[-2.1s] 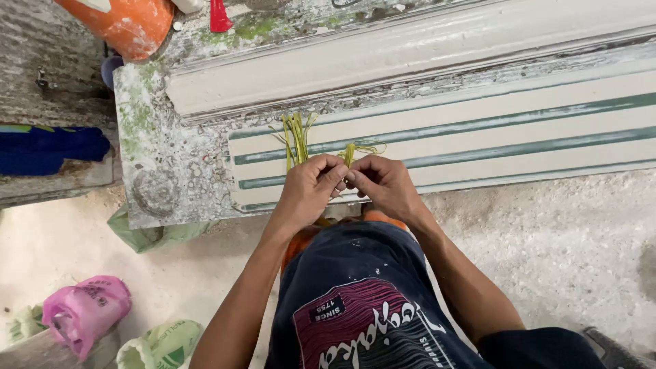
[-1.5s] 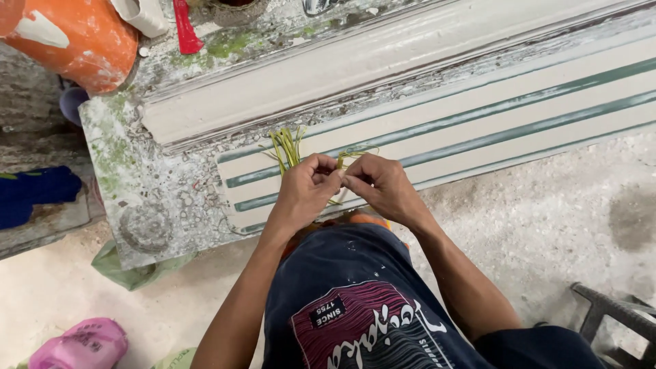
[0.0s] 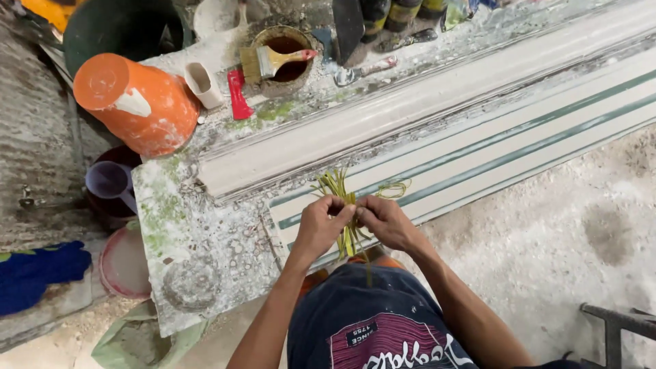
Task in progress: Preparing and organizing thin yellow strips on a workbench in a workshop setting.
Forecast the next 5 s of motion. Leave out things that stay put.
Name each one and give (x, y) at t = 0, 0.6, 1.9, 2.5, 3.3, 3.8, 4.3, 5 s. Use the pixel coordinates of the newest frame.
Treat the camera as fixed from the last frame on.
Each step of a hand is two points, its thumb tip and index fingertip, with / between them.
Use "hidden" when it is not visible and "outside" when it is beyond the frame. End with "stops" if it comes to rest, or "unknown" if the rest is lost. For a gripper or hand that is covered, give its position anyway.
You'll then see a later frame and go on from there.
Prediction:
yellow strip: (352, 208) (373, 219) (398, 198) (457, 153) (412, 192) (409, 199) (416, 178) (450, 178)
thin yellow strip: hidden hidden hidden (260, 201) (404, 160) (409, 167) (343, 192) (327, 219)
thin yellow strip: hidden hidden hidden hidden hidden hidden (450, 152) (440, 140)
left hand: (352, 208)/(346, 211) (368, 210)/(363, 199) (388, 187)/(385, 189) (251, 192)/(249, 197) (407, 174)/(404, 177) (404, 184)/(403, 184) (351, 193)/(345, 200) (322, 192)/(299, 190)
right hand: (357, 211)/(353, 216) (371, 212)/(376, 207) (393, 187)/(391, 189) (462, 148)/(460, 154) (408, 177)/(406, 174) (410, 187)/(409, 193) (409, 184)/(405, 189) (453, 164)/(452, 161)

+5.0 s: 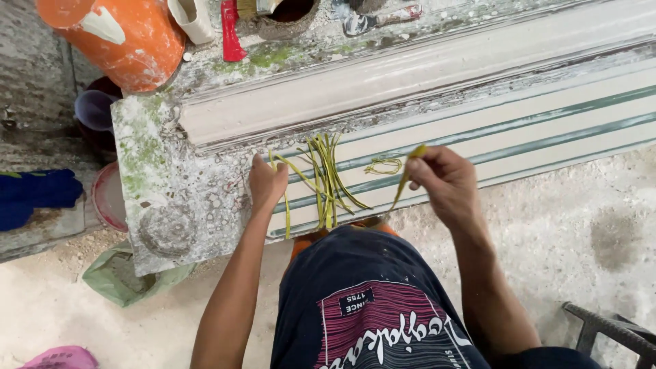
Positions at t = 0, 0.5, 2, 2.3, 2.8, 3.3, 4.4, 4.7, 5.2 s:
yellow strip: (406, 176) (360, 193) (362, 171) (359, 187) (359, 192) (361, 176) (384, 169) (481, 184) (389, 159)
left hand: (283, 165)/(262, 159) (355, 169)/(355, 172) (359, 169)/(358, 182) (356, 173)/(357, 179) (360, 178)/(356, 174) (358, 179)/(357, 180) (331, 167)/(328, 175) (285, 178)/(282, 184) (389, 199)/(371, 169)
right hand: (411, 162)/(412, 157) (360, 173)/(360, 170) (361, 166)/(362, 169) (366, 173)/(363, 179) (368, 176)/(369, 182) (366, 176)/(365, 178) (383, 170)/(380, 175) (506, 160)/(503, 162) (405, 144)/(397, 145)

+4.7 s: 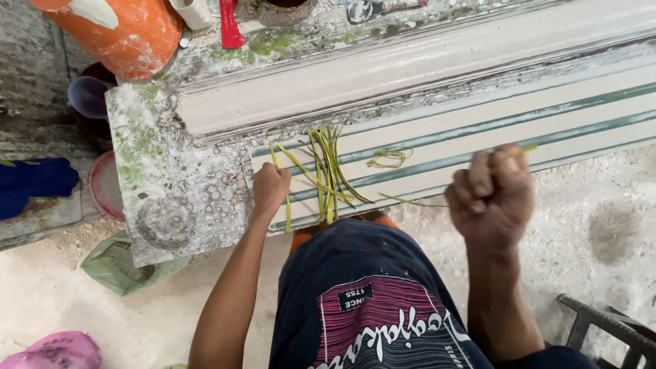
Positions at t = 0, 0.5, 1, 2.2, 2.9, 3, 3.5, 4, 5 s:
yellow strip: (482, 184) (389, 156) (377, 171) (351, 188) (346, 188) (346, 187) (354, 189) (356, 187) (345, 182)
left hand: (283, 172)/(280, 177) (388, 197)/(370, 165) (345, 196)/(348, 194) (339, 180)/(336, 195) (344, 182)/(345, 194) (338, 177)/(328, 177) (353, 203)/(333, 180) (352, 188)/(355, 180) (331, 174)/(330, 173)
right hand: (509, 161)/(505, 163) (405, 141)/(397, 141) (382, 173)/(385, 178) (366, 190)/(362, 185) (349, 194)/(350, 197) (352, 187)/(352, 189) (357, 180)/(357, 180) (356, 184)/(355, 181) (343, 189)/(363, 195)

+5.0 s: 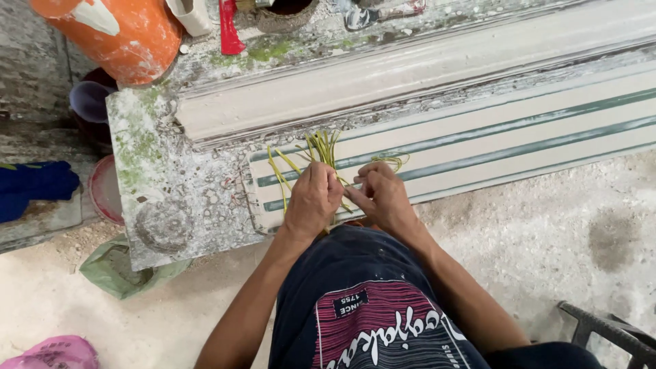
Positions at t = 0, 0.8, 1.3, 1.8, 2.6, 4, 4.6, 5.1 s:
yellow strip: (346, 184) (348, 172) (376, 201) (352, 168) (274, 187) (406, 179) (415, 170) (400, 179)
left hand: (333, 176)/(332, 175) (355, 181)/(340, 185) (317, 181)/(315, 182) (296, 194)/(292, 190) (288, 190)/(284, 178) (402, 197)/(394, 202) (396, 172)/(396, 178) (385, 188)/(380, 188)
right hand: (345, 191)/(364, 198) (333, 165)/(343, 157) (356, 197)/(356, 200) (337, 164)/(340, 164) (301, 183)/(303, 180) (374, 168)/(390, 174) (382, 169)/(393, 175) (393, 181)/(395, 181)

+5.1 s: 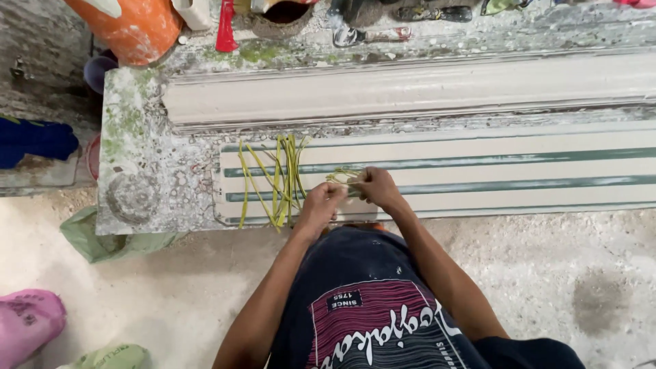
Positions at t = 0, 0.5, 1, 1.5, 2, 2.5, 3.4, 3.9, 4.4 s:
yellow strip: (346, 182) (375, 170) (376, 168) (381, 163) stops
thin yellow strip: (246, 184) (246, 184) (243, 182) (322, 171) (333, 161) (326, 168) (328, 187) (334, 194) (327, 186)
left hand: (345, 192)/(342, 192) (284, 182)/(285, 180) (247, 191)/(237, 193) (308, 204)/(308, 202) (309, 207)/(313, 205) (314, 204)/(296, 185) (320, 192)/(309, 183) (325, 193)/(324, 187) (318, 182)/(317, 196)
right hand: (357, 187)/(359, 187) (388, 165)/(388, 170) (387, 176)/(390, 178) (305, 178)/(304, 188) (343, 168)/(337, 178) (331, 178)/(332, 185) (347, 191)/(354, 201) (350, 197)/(359, 206) (339, 185)/(341, 184)

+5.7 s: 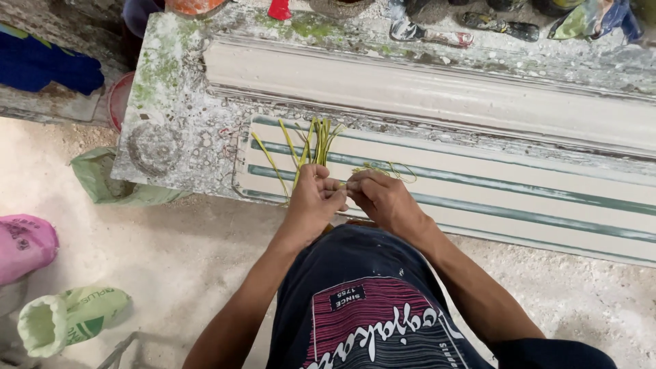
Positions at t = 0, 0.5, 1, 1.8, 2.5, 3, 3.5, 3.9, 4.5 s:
thin yellow strip: (345, 186) (350, 187) (344, 191) (327, 192) (359, 167) (355, 181) (366, 178) (332, 173) (332, 172)
left hand: (343, 192)/(327, 174) (344, 186)/(343, 174) (342, 198)/(341, 197) (313, 189)/(311, 184) (355, 177)/(357, 195) (342, 183)/(347, 187) (355, 185)/(357, 196) (328, 159)/(325, 157) (331, 158)/(324, 155)
right hand: (350, 188)/(352, 187) (351, 187)/(350, 185) (350, 189)/(346, 188) (331, 202)/(341, 194) (362, 165)/(360, 159) (361, 174)/(366, 178) (363, 174)/(370, 179) (333, 179)/(338, 184) (332, 181)/(336, 183)

